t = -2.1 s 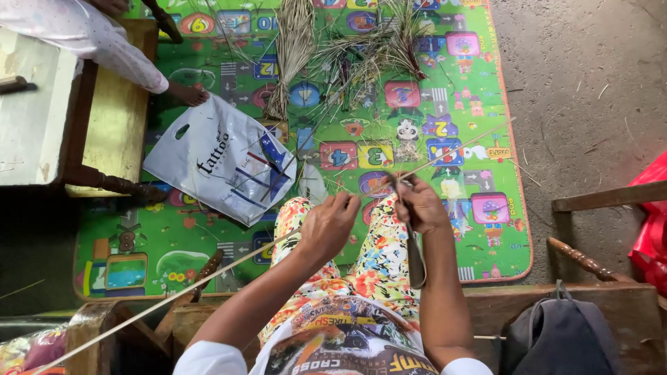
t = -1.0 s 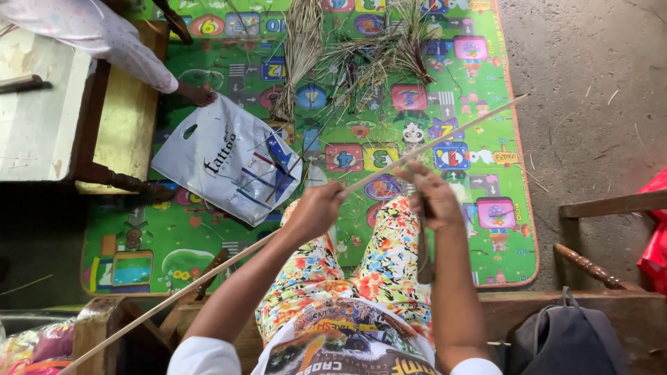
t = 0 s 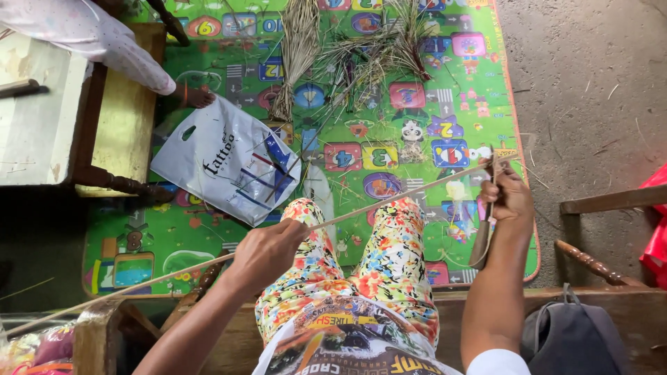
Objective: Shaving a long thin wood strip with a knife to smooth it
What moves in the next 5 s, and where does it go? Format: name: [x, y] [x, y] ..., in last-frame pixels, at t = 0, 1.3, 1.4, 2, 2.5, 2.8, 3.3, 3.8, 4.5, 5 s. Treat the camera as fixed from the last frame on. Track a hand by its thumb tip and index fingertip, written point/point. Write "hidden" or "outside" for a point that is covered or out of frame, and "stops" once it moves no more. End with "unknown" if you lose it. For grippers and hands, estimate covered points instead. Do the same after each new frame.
long thin wood strip: [255, 248] [365, 196] [366, 196] [368, 203] [339, 227] [328, 239] [251, 245] [379, 215] [386, 243] [298, 255]
knife with dark blade and wooden handle: [488, 214] [401, 232] [401, 234] [443, 239] [431, 242] [450, 237] [532, 224] [432, 253] [484, 264] [535, 250]
left hand: [301, 235]/[301, 239] [406, 204]/[400, 195] [413, 205]/[404, 196] [403, 192]/[407, 185] [399, 206]/[400, 202] [378, 223]/[383, 219] [291, 232]/[292, 228] [404, 208]/[403, 214] [387, 237]/[387, 248] [307, 252]/[298, 263]
right hand: [493, 166]/[494, 157] [417, 194]/[410, 192] [413, 197]/[408, 195] [451, 194]/[448, 191] [433, 191]/[433, 184] [457, 184]/[456, 176] [557, 181]/[556, 174] [428, 212]/[434, 187] [499, 232]/[510, 215] [575, 215]/[579, 197]

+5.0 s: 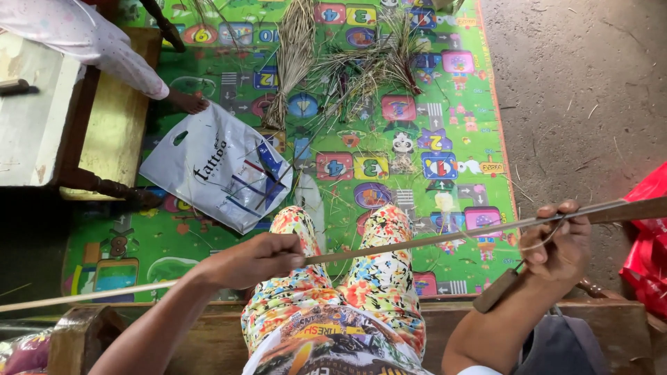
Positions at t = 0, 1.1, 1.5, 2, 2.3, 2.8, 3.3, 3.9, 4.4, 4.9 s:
long thin wood strip: [292, 264] [381, 223] [375, 238] [278, 249] [293, 216] [326, 230] [310, 246] [324, 211] [336, 222] [291, 237]
knife with dark blade and wooden handle: [523, 262] [420, 265] [446, 269] [535, 264] [512, 261] [417, 245] [478, 235] [440, 244] [429, 244] [475, 241]
left hand: [301, 261]/[291, 272] [392, 218]/[391, 225] [376, 234]/[373, 245] [300, 246]/[290, 256] [305, 220]/[303, 227] [388, 208]/[392, 204] [343, 243]/[352, 238] [342, 210]/[348, 205] [373, 207]/[381, 212] [316, 230]/[324, 234]
right hand: [560, 229]/[564, 212] [412, 226]/[416, 208] [442, 236]/[449, 220] [575, 231]/[577, 212] [541, 214]/[540, 197] [414, 202]/[415, 189] [500, 184]/[497, 173] [444, 194]/[442, 176] [426, 200]/[429, 185] [488, 193]/[487, 181]

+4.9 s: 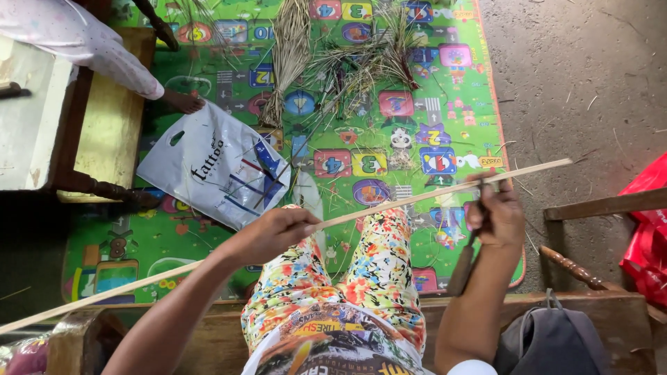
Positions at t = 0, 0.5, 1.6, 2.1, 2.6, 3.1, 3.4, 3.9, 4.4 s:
long thin wood strip: [287, 235] [236, 225] [272, 249] [237, 163] [211, 167] [185, 170] [338, 186] [386, 228] [399, 233]
knife with dark blade and wooden handle: [473, 235] [497, 239] [447, 229] [448, 237] [458, 219] [418, 214] [436, 231] [416, 269] [411, 269]
left hand: [311, 227]/[320, 232] [279, 206]/[282, 208] [316, 235]/[326, 229] [247, 156]/[257, 156] unknown
right hand: [486, 187]/[484, 175] [500, 179]/[506, 172] [450, 180]/[449, 173] [450, 203]/[451, 199] [454, 180]/[447, 181] [421, 180]/[424, 182] [424, 187]/[426, 189] [420, 233]/[416, 234] [403, 227]/[402, 224]

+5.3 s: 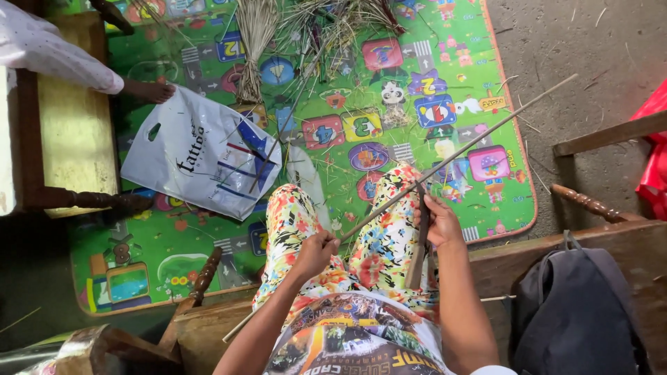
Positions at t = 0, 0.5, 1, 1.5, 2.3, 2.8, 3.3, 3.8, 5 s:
long thin wood strip: [401, 194] [425, 180] [421, 163] [434, 162] [434, 148] [434, 171] [438, 159] [437, 171] [385, 195]
knife with dark blade and wooden handle: [422, 237] [427, 230] [403, 251] [427, 231] [401, 244] [450, 219] [412, 238] [437, 230] [437, 225]
left hand: [337, 244]/[338, 247] [345, 237]/[349, 244] [373, 213]/[373, 214] [344, 235]/[345, 238] [360, 216]/[361, 220] [305, 257]/[306, 261] [351, 218]/[355, 223] [326, 233]/[332, 240] [352, 211]/[360, 210]
right hand: [423, 195]/[421, 196] [423, 188]/[424, 186] [383, 213]/[383, 200] [413, 191]/[413, 177] [382, 205]/[382, 191] [439, 172]/[437, 161] [394, 197]/[395, 183] [424, 188]/[424, 174] [421, 180]/[426, 169]

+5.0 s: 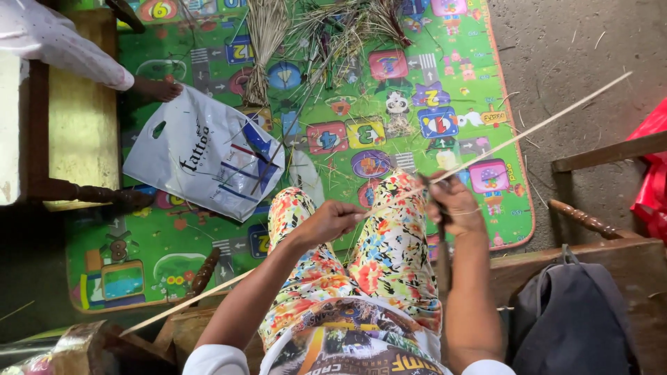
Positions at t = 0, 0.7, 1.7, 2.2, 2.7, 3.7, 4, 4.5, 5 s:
long thin wood strip: [391, 202] [332, 217] [425, 185] [411, 191] [429, 190] [374, 208] [346, 223] [280, 247] [222, 239]
knife with dark blade and wooden handle: [441, 233] [531, 222] [472, 217] [415, 244] [449, 229] [429, 234] [443, 229] [487, 215] [521, 212]
left hand: [358, 216]/[366, 216] [277, 230]/[288, 227] [299, 224]/[304, 235] [396, 211]/[392, 211] [359, 231]/[359, 234] [367, 215]/[372, 215] [334, 227]/[342, 231] [253, 254]/[263, 256] [188, 258]/[201, 254]
right hand: [426, 189]/[432, 178] [543, 178]/[547, 167] [479, 174]/[482, 165] [399, 205]/[399, 195] [442, 186]/[441, 175] [414, 198]/[412, 185] [433, 187]/[432, 173] [488, 169]/[485, 155] [523, 173]/[524, 165]

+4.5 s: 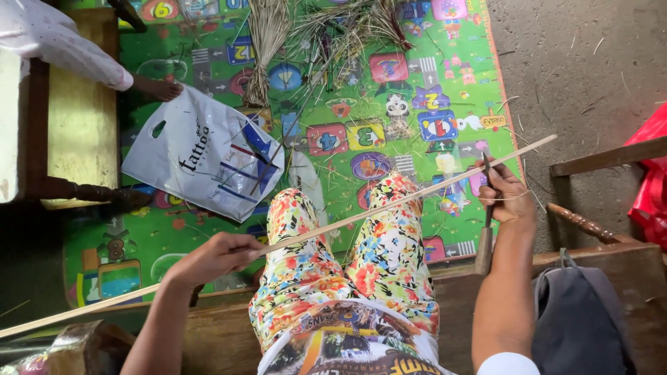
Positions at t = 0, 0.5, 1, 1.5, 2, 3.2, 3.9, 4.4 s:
long thin wood strip: [281, 245] [224, 236] [336, 225] [301, 242] [243, 251] [278, 240] [281, 226] [286, 228]
knife with dark blade and wooden handle: [488, 217] [521, 214] [403, 242] [441, 224] [510, 214] [397, 233] [388, 236] [383, 231]
left hand: [255, 251]/[265, 254] [190, 255]/[202, 251] [370, 208]/[373, 200] [324, 232]/[336, 228] [241, 254]/[247, 248] [305, 222]/[299, 215] [302, 214]/[296, 211] [302, 215]/[297, 210]
right hand: [489, 170]/[486, 157] [524, 175]/[525, 167] [384, 198]/[383, 186] [433, 181]/[432, 173] [512, 170]/[509, 165] [375, 204]/[376, 196] [363, 210]/[363, 202] [365, 200]/[365, 195]

